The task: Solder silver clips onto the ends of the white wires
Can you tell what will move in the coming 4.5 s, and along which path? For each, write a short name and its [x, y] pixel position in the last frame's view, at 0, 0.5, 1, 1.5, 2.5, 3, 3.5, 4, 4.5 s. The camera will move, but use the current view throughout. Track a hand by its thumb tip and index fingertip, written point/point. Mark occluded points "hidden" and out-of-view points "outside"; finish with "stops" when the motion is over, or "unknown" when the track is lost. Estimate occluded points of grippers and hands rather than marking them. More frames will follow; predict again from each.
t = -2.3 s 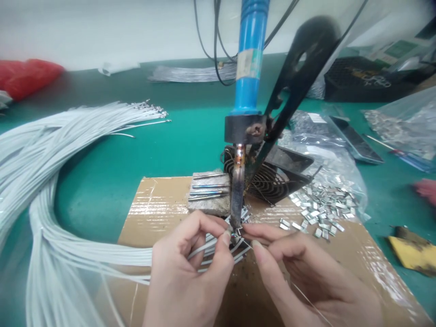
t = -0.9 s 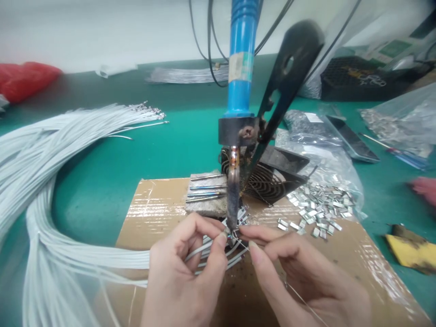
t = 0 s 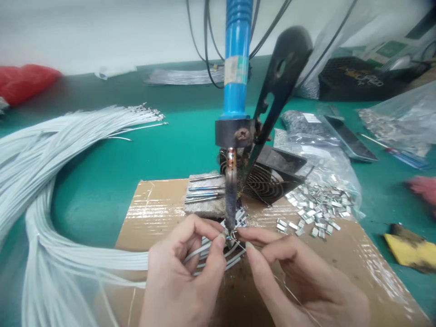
left hand: [218, 236]/[222, 248] [228, 239]/[229, 248] [224, 236]/[227, 249] [225, 240]/[226, 249] [227, 236]/[228, 249] [223, 236]/[228, 249] [224, 237]/[225, 250] [223, 238]/[225, 250] [227, 238]/[224, 246]

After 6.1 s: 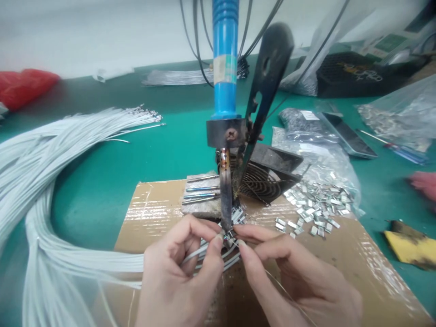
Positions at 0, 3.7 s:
thin solder wire: [282, 289] outside
stained yellow sponge: [411, 247] [269, 242]
right hand: [239, 242]/[246, 270] [282, 243]/[298, 237]

